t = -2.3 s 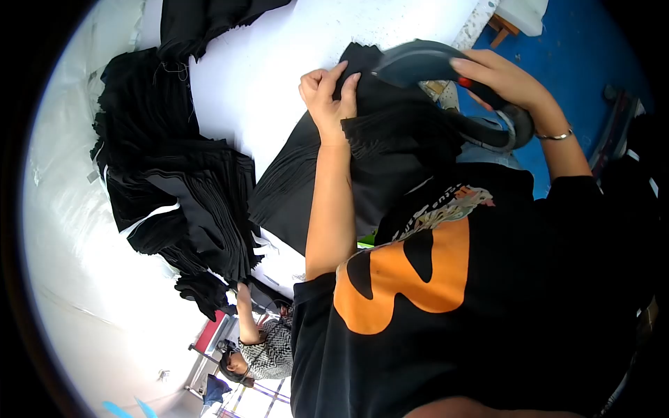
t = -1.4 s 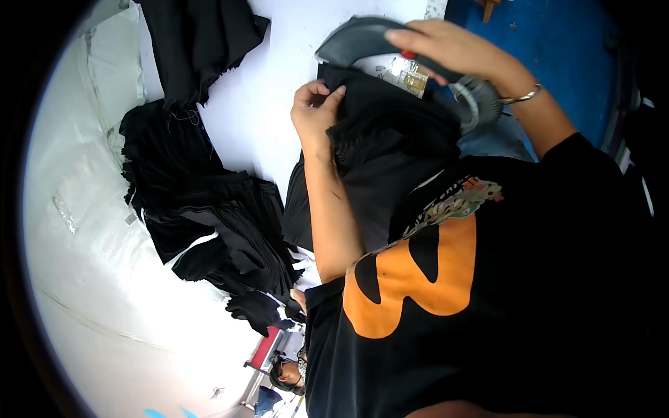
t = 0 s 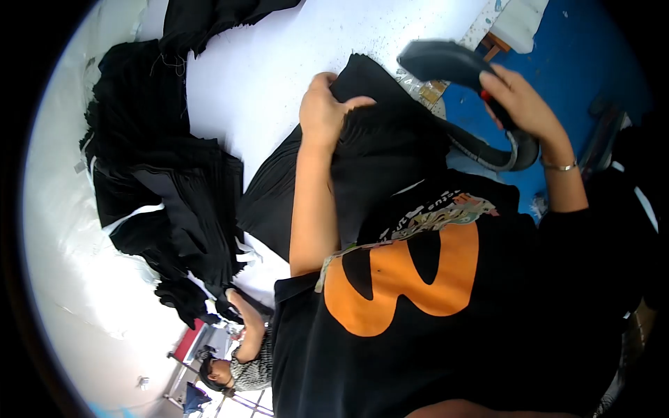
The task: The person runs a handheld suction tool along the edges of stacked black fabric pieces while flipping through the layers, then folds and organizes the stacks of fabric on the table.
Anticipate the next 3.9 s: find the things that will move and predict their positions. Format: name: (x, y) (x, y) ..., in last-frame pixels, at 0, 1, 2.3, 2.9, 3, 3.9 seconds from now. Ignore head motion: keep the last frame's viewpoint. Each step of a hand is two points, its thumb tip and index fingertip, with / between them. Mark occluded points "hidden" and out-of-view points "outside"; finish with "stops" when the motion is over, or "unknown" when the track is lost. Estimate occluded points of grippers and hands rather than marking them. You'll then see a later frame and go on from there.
dark gray suction tool with hose: (455, 63) (404, 50) (402, 48) (405, 34) (418, 71) (376, 42)
stack of black fabric pieces: (361, 152) (358, 144) (353, 140) (351, 141) (351, 144) (365, 152)
left hand: (370, 100)/(331, 80) (372, 124)/(366, 131) (348, 62)/(350, 57) (343, 72)/(346, 64) (339, 76)/(341, 68) (354, 74)/(356, 73)
right hand: (481, 74)/(483, 95) (424, 53)/(439, 75) (423, 39)/(435, 64) (428, 40)/(437, 61) (443, 74)/(457, 91) (397, 46)/(410, 61)

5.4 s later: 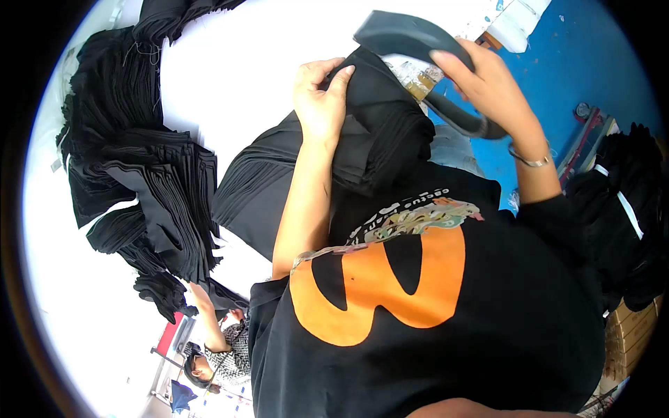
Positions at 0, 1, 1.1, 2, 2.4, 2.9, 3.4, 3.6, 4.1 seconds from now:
dark gray suction tool with hose: (416, 38) (421, 26) (436, 45) (411, 43) (415, 44) (424, 82) (399, 50) (415, 81) (380, 65)
left hand: (349, 72)/(340, 65) (352, 59)/(353, 56) (350, 58)/(350, 56) (357, 79)/(343, 65) (354, 85)/(352, 78) (344, 93)/(343, 94) (340, 105)/(342, 106) (348, 127)/(345, 130) (341, 97)/(335, 88)
right hand: (429, 57)/(442, 59) (444, 26)/(442, 50) (452, 47)/(453, 68) (431, 52)/(440, 78) (431, 58)/(440, 72) (447, 83)/(456, 101) (421, 65)/(431, 78) (429, 94)/(441, 90) (394, 79)/(414, 79)

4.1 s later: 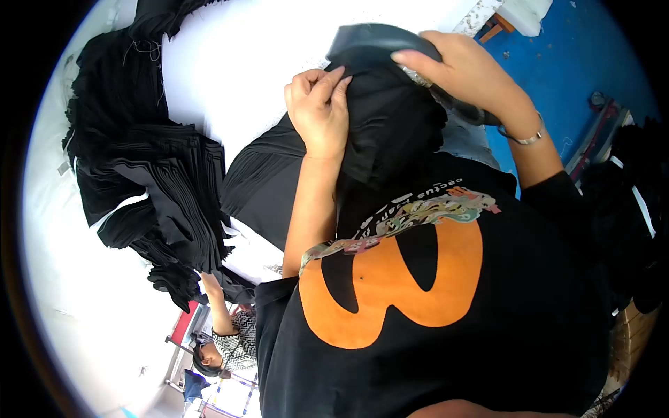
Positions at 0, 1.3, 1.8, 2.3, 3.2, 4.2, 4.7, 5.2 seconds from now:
dark gray suction tool with hose: (387, 46) (416, 49) (439, 30) (419, 60) (432, 59) (416, 68) (409, 46) (449, 35)
left hand: (347, 81)/(340, 72) (371, 65)/(365, 60) (384, 94)/(371, 97) (359, 75)/(354, 65) (343, 84)/(341, 78) (346, 81)/(340, 74) (356, 69)/(355, 62) (356, 99)/(358, 98)
right hand: (402, 60)/(424, 61) (437, 62)/(453, 78) (460, 46)/(467, 70) (437, 70)/(452, 75) (445, 76)/(459, 88) (424, 78)/(448, 80) (433, 58)/(445, 64) (468, 51)/(472, 72)

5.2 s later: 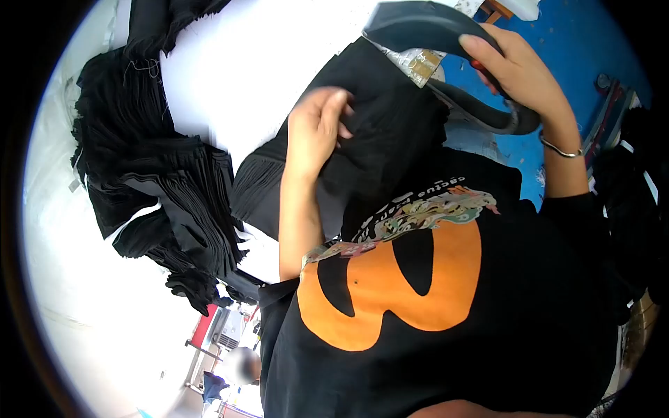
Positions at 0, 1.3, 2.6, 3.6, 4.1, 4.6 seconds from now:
dark gray suction tool with hose: (434, 27) (430, 4) (330, 36) (328, 40) (374, 13) (335, 31)
stack of black fabric pieces: (355, 144) (351, 138) (343, 143) (340, 151) (335, 146) (340, 144)
left hand: (350, 101)/(352, 100) (327, 58)/(326, 52) (280, 70)/(286, 60) (305, 73)/(302, 66) (296, 71)/(297, 66) (302, 68)/(299, 64)
right hand: (453, 42)/(463, 63) (456, 3)/(463, 37) (335, 54)/(372, 33) (338, 46)/(379, 49) (389, 14)/(415, 38) (350, 33)/(390, 47)

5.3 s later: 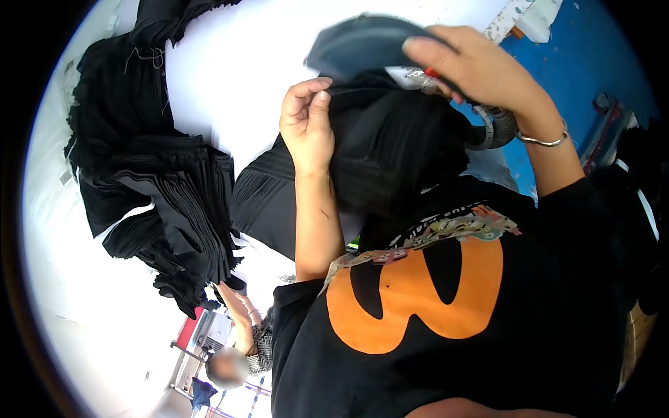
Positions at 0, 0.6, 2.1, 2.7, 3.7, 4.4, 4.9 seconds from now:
dark gray suction tool with hose: (382, 44) (413, 116) (418, 52) (414, 46) (391, 138) (408, 58) (356, 48)
stack of black fabric pieces: (364, 162) (355, 172) (358, 160) (358, 163) (336, 176) (353, 166) (345, 162)
left hand: (325, 92)/(320, 83) (328, 137)/(337, 131) (349, 73)/(350, 63) (341, 71)/(343, 70) (327, 78)/(300, 70) (343, 97)/(321, 88) (319, 85)/(316, 75)
right hand: (405, 50)/(430, 72) (427, 132)/(456, 116) (436, 62)/(456, 83) (429, 52)/(449, 67) (411, 161)/(425, 129) (420, 69)/(449, 77) (374, 53)/(400, 64)

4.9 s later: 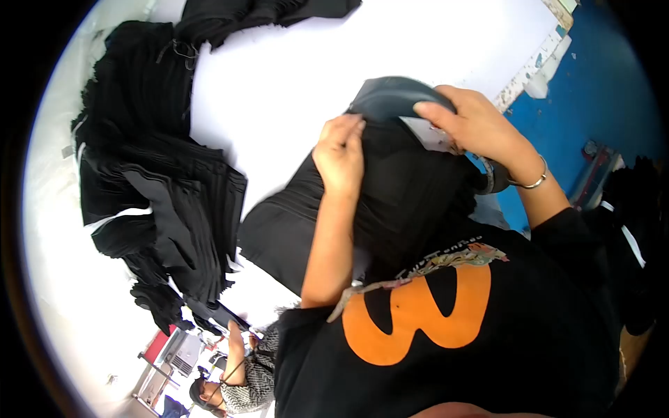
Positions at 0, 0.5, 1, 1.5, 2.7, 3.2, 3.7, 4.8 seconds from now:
dark gray suction tool with hose: (403, 98) (450, 94) (413, 118) (486, 112) (453, 77) (434, 104) (474, 84) (480, 88)
stack of black fabric pieces: (371, 199) (364, 203) (377, 203) (376, 199) (391, 196) stops
left hand: (357, 125)/(356, 115) (365, 151)/(364, 150) (381, 140)/(360, 128) (374, 135)/(344, 123) (392, 122)/(384, 117) (386, 118)/(384, 114) (392, 147)/(390, 144) (386, 154)/(382, 155)
right hand: (421, 107)/(435, 118) (466, 109)/(477, 123) (426, 128)/(444, 119) (506, 127)/(505, 137) (473, 91)/(480, 106) (451, 118)/(459, 110) (494, 108)/(486, 96) (501, 102)/(494, 103)

